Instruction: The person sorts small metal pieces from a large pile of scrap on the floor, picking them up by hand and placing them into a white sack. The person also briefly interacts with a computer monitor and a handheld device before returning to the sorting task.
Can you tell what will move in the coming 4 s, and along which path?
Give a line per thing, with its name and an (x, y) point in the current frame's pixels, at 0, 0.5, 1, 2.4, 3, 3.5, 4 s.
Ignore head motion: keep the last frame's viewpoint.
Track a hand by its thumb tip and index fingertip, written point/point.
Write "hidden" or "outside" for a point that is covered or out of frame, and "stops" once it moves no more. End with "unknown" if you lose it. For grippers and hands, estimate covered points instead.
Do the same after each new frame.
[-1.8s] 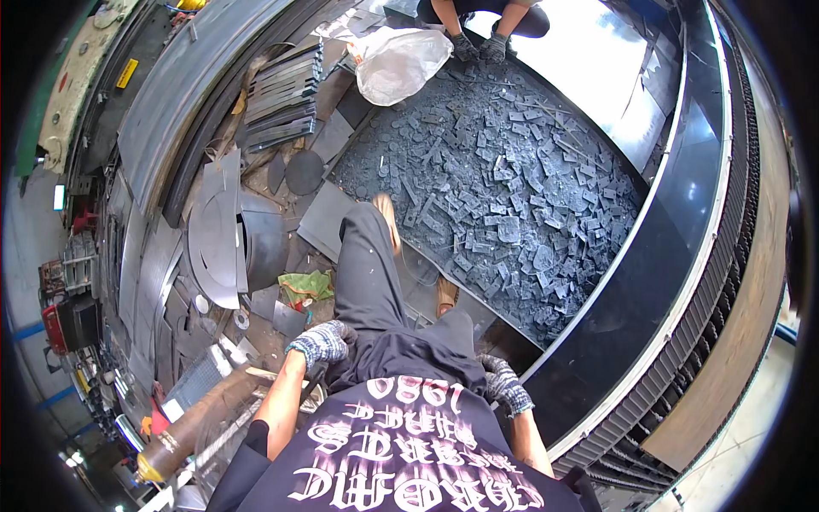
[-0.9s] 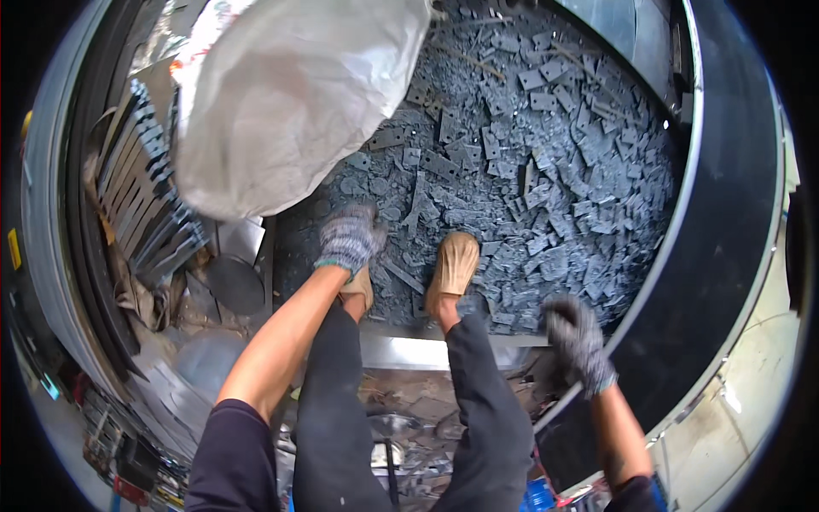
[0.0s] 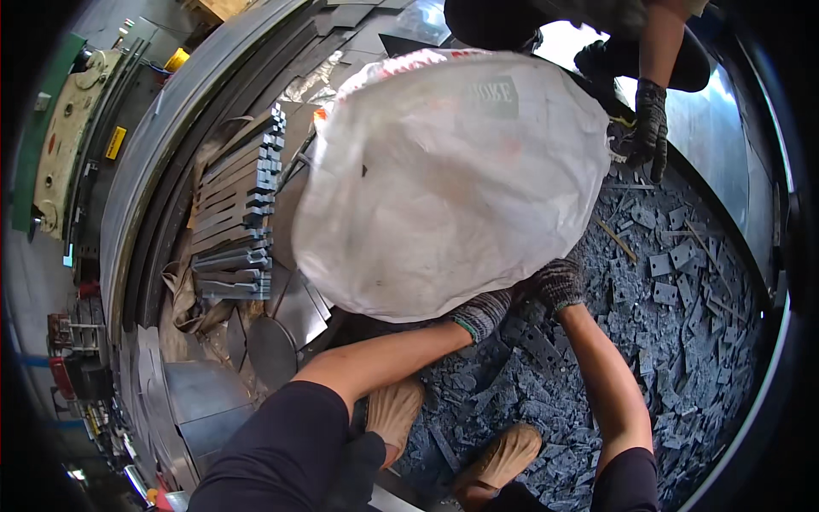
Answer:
stack of drilled metal plates: hidden hidden (585, 253) (606, 247) (602, 244) (597, 239) (594, 230)
left hand: (514, 277)/(517, 269) (508, 320)/(514, 295) (495, 311)/(504, 289) (588, 218)/(599, 238) (591, 219)/(606, 237) (591, 214)/(609, 234) (591, 212)/(600, 224)
right hand: (533, 276)/(537, 264) (558, 255)/(569, 270) (583, 285)/(593, 283) (620, 278)/(597, 267) (606, 271)/(587, 270) (597, 265)/(594, 252) (602, 257)/(598, 241)

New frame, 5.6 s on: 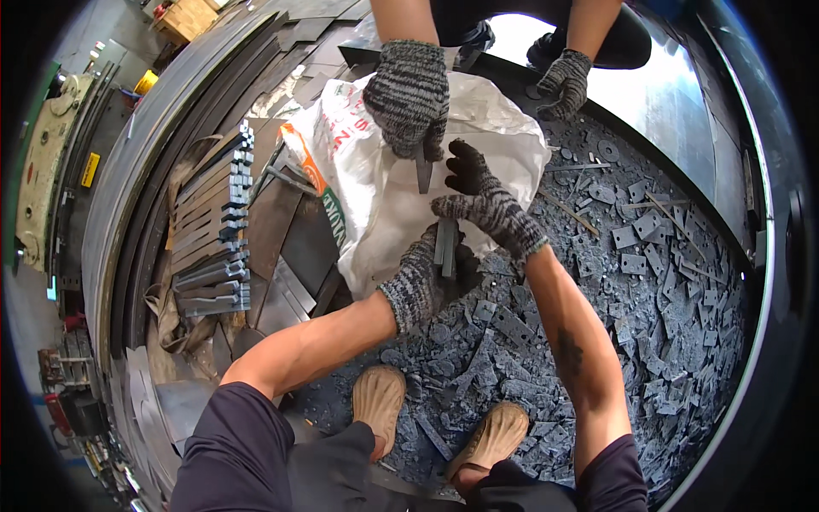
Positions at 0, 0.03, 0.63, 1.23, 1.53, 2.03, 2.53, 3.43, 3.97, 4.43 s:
white woven sack: (416, 179) (415, 178) (405, 160) (405, 173) (373, 164) (358, 140) (368, 156) (363, 171) (365, 163) (365, 163)
stack of drilled metal plates: (445, 247) (443, 247) (408, 237) (428, 229) (441, 218) (432, 187) (415, 190) (348, 172) stops
left hand: (440, 227)/(451, 237) (437, 227)/(447, 237) (387, 217)/(404, 229) (382, 198)/(367, 190) (337, 172)/(323, 176) (269, 145)/(272, 167) (293, 202)/(278, 190) (308, 169)/(326, 173) (352, 223)/(363, 226) (443, 261)/(445, 269)
right hand: (430, 208)/(455, 144) (425, 207)/(449, 143) (378, 157)/(386, 134) (435, 227)/(432, 217) (432, 214)/(430, 205) (420, 183)/(424, 172) (390, 178)/(394, 178) (524, 268)/(514, 246) (550, 288)/(548, 275) (552, 306)/(560, 300)

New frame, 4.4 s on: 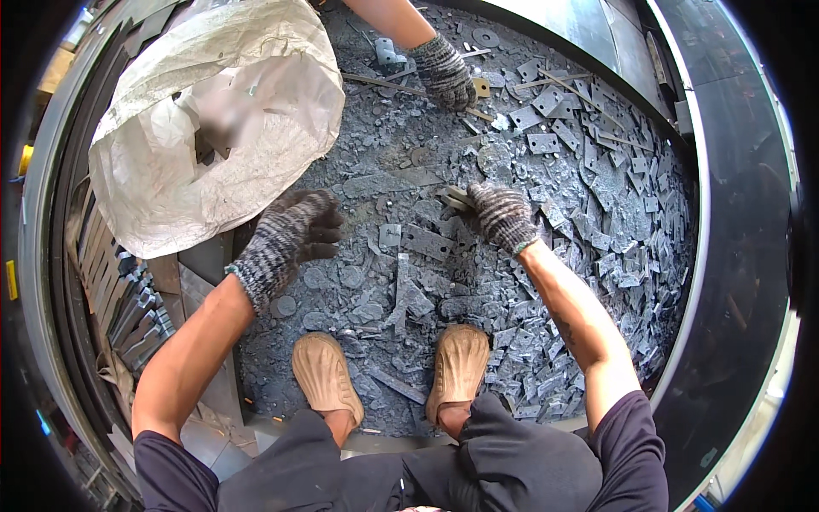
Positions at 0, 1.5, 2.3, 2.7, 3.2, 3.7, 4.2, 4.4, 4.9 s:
small bunch of drilled metal plates: (458, 200) (489, 206) (463, 198) (441, 189) (439, 201) (446, 170) (457, 153) (446, 149) (443, 144)
small rectangular metal plate: hidden hidden hidden hidden (246, 74) (382, 167) (445, 151) (436, 149) (435, 144)
left hand: (322, 193)/(330, 202) (234, 247)/(244, 252) (264, 226)/(273, 230) (251, 161)/(256, 155) (267, 92)/(270, 78) (411, 192)/(406, 170) (454, 177)/(450, 162) (450, 172)/(451, 158) (449, 168)/(454, 158)
right hand: (472, 208)/(478, 199) (489, 218)/(501, 211) (465, 204)/(465, 209) (444, 198)/(446, 201) (445, 212)/(442, 212) (442, 180)/(444, 171) (454, 160)/(453, 163) (451, 164)/(448, 166) (451, 161)/(448, 150)

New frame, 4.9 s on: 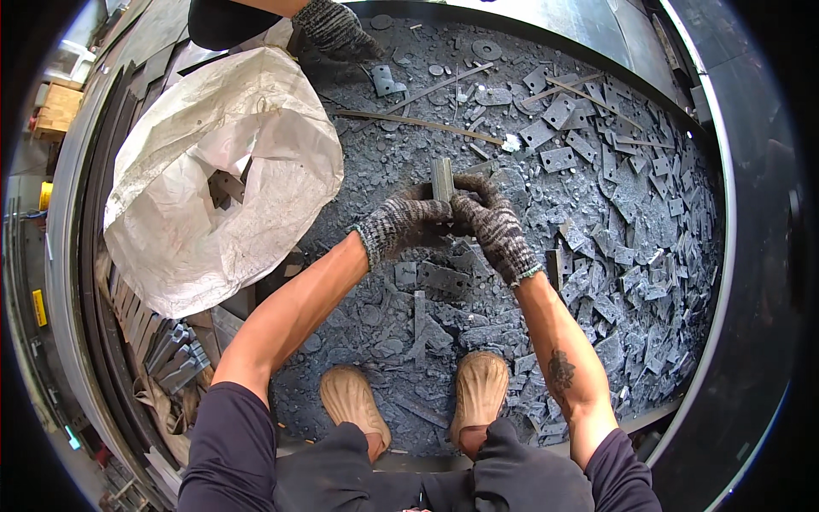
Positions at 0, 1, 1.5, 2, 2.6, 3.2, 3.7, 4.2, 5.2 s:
small bunch of drilled metal plates: (445, 180) (460, 195) (456, 210) (443, 173) (501, 193) (502, 215) (468, 210) (407, 244) hidden
small rectangular metal plate: (438, 182) (435, 188) (438, 197) (421, 180) (479, 191) (478, 213) hidden hidden hidden
left hand: (451, 209)/(459, 192) (428, 208)/(436, 211) (425, 218)/(433, 217) (437, 206)/(449, 189) (497, 240)/(499, 209) (486, 272)/(476, 197) (408, 255)/(408, 236) (369, 251)/(357, 259) (213, 425)/(215, 415)
right hand: (454, 198)/(453, 184) (476, 193)/(473, 181) (480, 205)/(475, 195) (462, 181)/(462, 155) (514, 207)/(496, 179) (481, 219)/(484, 199) (479, 225)/(461, 193) (400, 231)/(394, 230) outside

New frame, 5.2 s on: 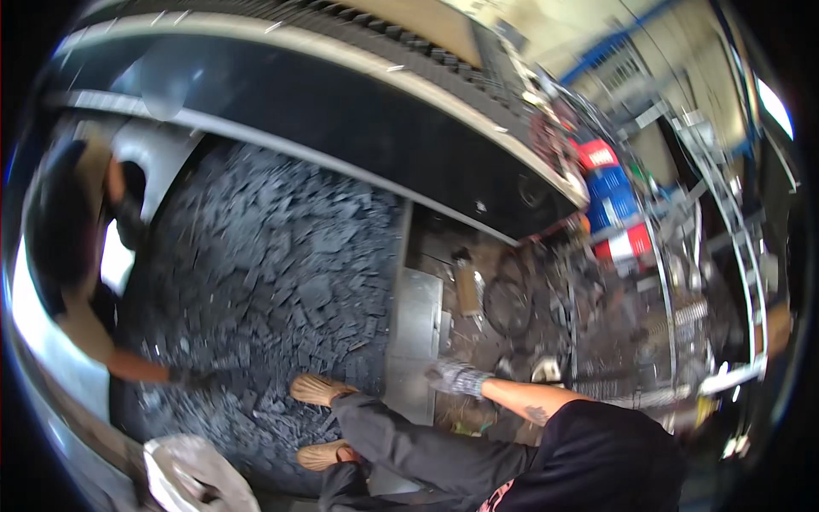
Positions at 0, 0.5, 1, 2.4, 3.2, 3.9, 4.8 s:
handheld remote control: hidden hidden hidden (600, 145) (558, 88) (537, 60) (516, 44)
left hand: outside (317, 449)/(321, 455) (530, 258)/(521, 264) (602, 137)/(594, 139) (557, 82)/(553, 84) (534, 56)/(535, 58) (512, 40)/(512, 41)
right hand: (420, 382)/(420, 372) (523, 384)/(526, 382) (541, 313)/(535, 318) (590, 226)/(588, 231) (560, 151)/(560, 156) (542, 96)/(541, 98) (517, 52)/(517, 54)

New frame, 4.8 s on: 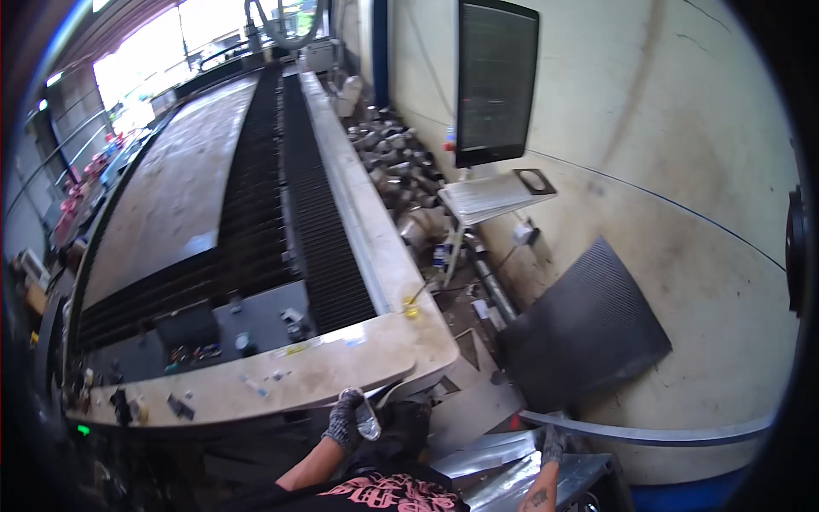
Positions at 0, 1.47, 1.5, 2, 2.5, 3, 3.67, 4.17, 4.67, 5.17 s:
handheld remote control: (362, 415) (478, 236) (479, 235) (480, 239) (489, 251) stops
left hand: (360, 391)/(366, 394) (492, 244)/(458, 226) (493, 243)/(459, 225) (498, 237)/(464, 230) (505, 252)/(477, 248) stops
right hand: (552, 424)/(549, 428) (546, 174)/(547, 172) stops

